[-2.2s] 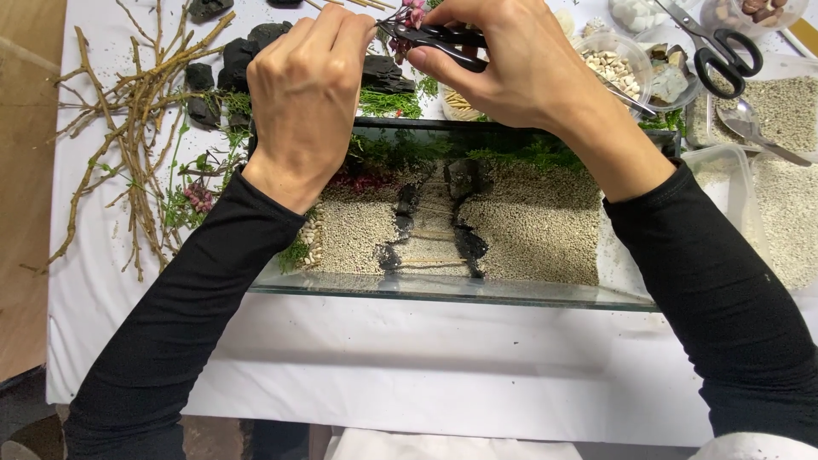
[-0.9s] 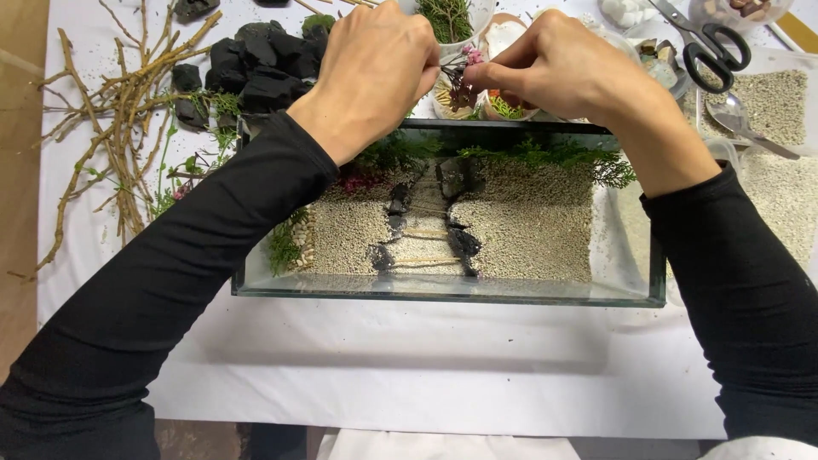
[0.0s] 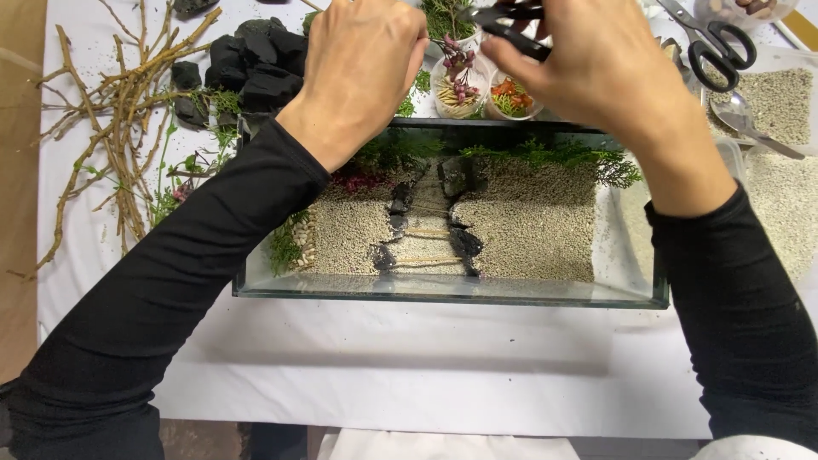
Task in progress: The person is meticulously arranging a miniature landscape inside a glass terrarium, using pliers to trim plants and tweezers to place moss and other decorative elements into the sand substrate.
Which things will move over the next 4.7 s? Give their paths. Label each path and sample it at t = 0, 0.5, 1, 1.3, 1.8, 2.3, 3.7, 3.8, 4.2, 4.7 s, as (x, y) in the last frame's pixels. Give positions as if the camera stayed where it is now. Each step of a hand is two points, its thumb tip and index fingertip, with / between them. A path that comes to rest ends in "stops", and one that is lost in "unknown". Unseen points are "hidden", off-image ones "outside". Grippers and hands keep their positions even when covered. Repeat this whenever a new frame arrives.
black-handled pliers: (511, 28) (484, 45) (481, 49) (483, 49) (486, 54) stops
pink flower sprig: (456, 61) (459, 67) (458, 69) (462, 74) (465, 90) stops
left hand: (412, 24)/(397, 57) (416, 23)/(405, 45) (429, 32)/(408, 54) (439, 30)/(414, 54) (414, 27)/(418, 57) (424, 30)/(424, 59) (429, 35)/(429, 58) (430, 34)/(432, 60) stops
right hand: (492, 47)/outside (484, 60)/(502, 13) (476, 60)/(499, 15) (483, 59)/(501, 12) (485, 63)/(502, 21) (480, 73)/(507, 36) (479, 65)/(499, 17) (482, 62)/(498, 13) (478, 71)/(509, 34) (485, 65)/(509, 25)

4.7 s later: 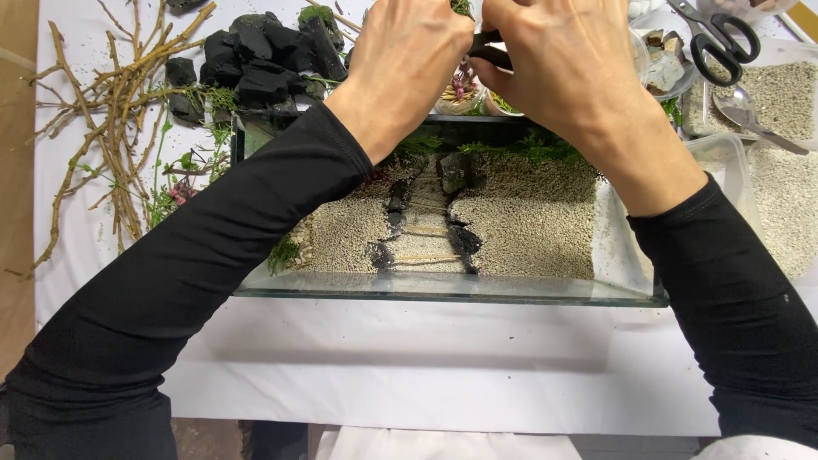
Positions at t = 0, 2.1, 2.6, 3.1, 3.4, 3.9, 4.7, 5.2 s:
black-handled pliers: (488, 50) (606, 34) (578, 80) (604, 65) stops
pink flower sprig: (461, 83) (461, 83) (461, 83) (450, 86) (452, 84) (470, 43) (452, 99) (453, 94)
left hand: (431, 30)/(431, 50) (224, 35)/(200, 56) (210, 145)/(201, 130) (319, 18)/(283, 11) (360, 27)/(322, 37) (402, 95)/(373, 93) (436, 99)/(416, 95) (424, 91)/(414, 94)
right hand: (482, 59)/(506, 18) (578, 48)/(603, 14) (565, 54)/(592, 13) (458, 100)/(466, 84) (456, 95)/(456, 69) (474, 70)/(462, 29) (447, 103)/(441, 79) (576, 57)/(576, 33)

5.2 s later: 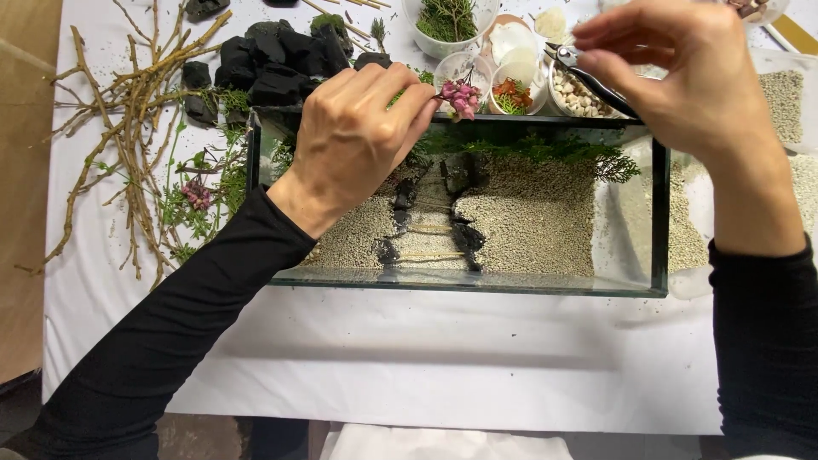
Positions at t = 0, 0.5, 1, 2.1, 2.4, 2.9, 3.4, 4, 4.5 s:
pink flower sprig: (459, 97) (451, 88) (447, 96) (450, 79) (453, 79) (445, 77) (442, 73) (439, 72) (440, 67)
left hand: (431, 94)/(422, 96) (429, 89)/(415, 93) (428, 88)/(409, 95) (428, 90)/(409, 106) (427, 90)/(411, 104) (423, 89)/(407, 99) (421, 87)/(407, 93) (417, 85)/(408, 86) (417, 81)/(405, 81)
right hand: (574, 63)/(573, 41) (473, 131)/(474, 117) (433, 109)/(449, 80) (451, 90)/(480, 76) (453, 88)/(482, 73) (460, 86)/(455, 77) (460, 78)/(456, 63) (476, 63)/(475, 47) (485, 82)/(479, 70)

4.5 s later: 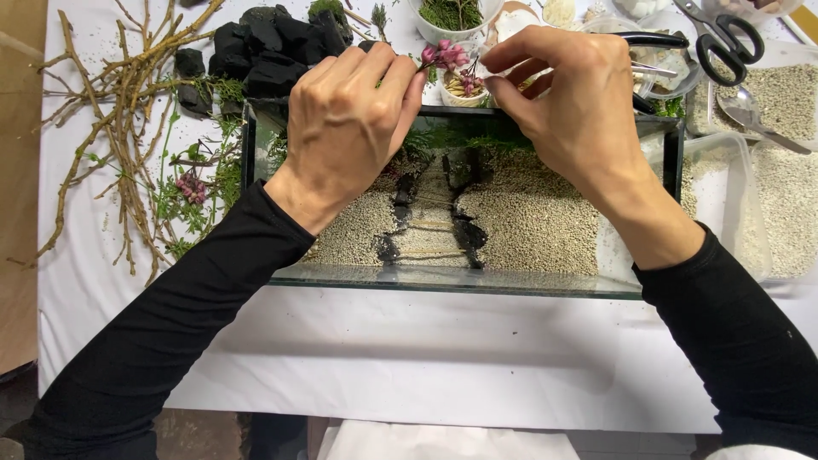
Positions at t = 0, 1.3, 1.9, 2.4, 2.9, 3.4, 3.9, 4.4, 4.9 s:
metal tweezers: (649, 69) (649, 69) (624, 64) (614, 63) outside (481, 142) (491, 106) (506, 94) (497, 87)
pink flower sprig: (444, 56) (449, 58) (437, 54) (440, 59) (442, 60) (455, 71) (457, 74) (455, 79) (446, 75)
left hand: (418, 71)/(406, 71) (423, 63)/(410, 69) (414, 62)/(407, 77) (420, 64)/(409, 76) (419, 68)/(409, 74) (426, 78)/(415, 76) (428, 77)/(421, 79) (421, 74)/(418, 76) (416, 68)/(417, 57)
right hand: (490, 73)/(484, 61) (501, 28)/(496, 23) (567, 20)/(570, 16) (623, 64)/(624, 57) (680, 35)/(671, 35) (483, 155)/(482, 142) (488, 116)/(488, 105) (484, 97)/(488, 83) (480, 93)/(485, 76)

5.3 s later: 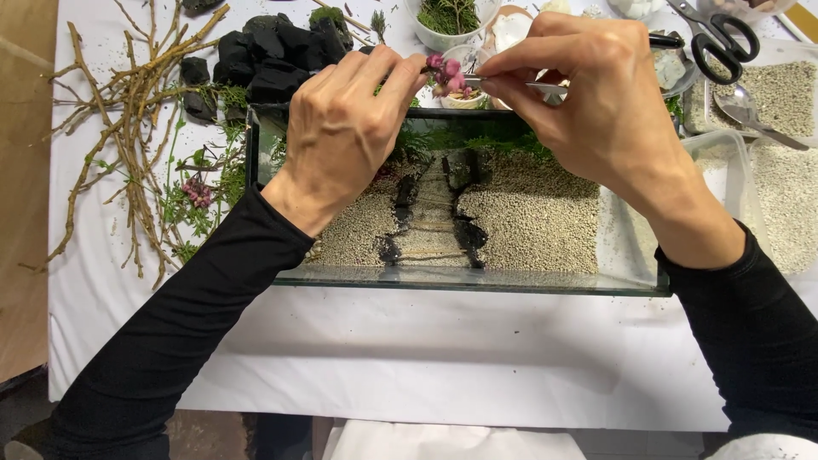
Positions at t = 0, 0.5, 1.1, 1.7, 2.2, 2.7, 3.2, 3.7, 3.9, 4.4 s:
metal tweezers: (505, 82) (496, 83) (452, 186) (428, 176) (424, 175) (421, 173) hidden hidden hidden hidden
pink flower sprig: (445, 74) (441, 73) (429, 185) (407, 171) (406, 169) (401, 172) (399, 172) (402, 176) (403, 181) (402, 184)
left hand: (423, 71)/(418, 55) (420, 80)/(413, 63) (357, 186)/(370, 190) (353, 188)/(382, 179) (350, 188)/(380, 180) stops
right hand: (476, 82)/(482, 69) (479, 78)/(480, 73) (466, 188)/(464, 181) (449, 178)/(444, 184) (450, 179)/(441, 176) (444, 177)/(435, 178) (443, 175)/(437, 181) stops

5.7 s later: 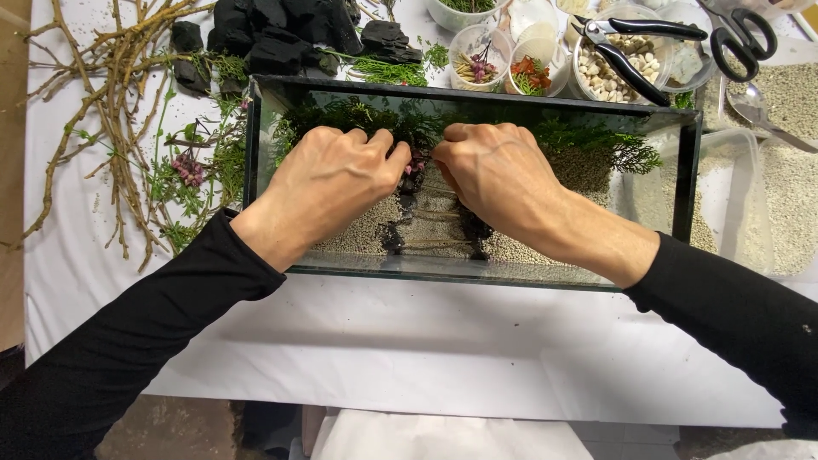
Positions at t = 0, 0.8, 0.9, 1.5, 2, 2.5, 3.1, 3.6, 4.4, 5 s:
left hand: (367, 158)/(397, 151) (386, 152)/(407, 155) (387, 149)/(406, 154) (384, 145)/(395, 150) stops

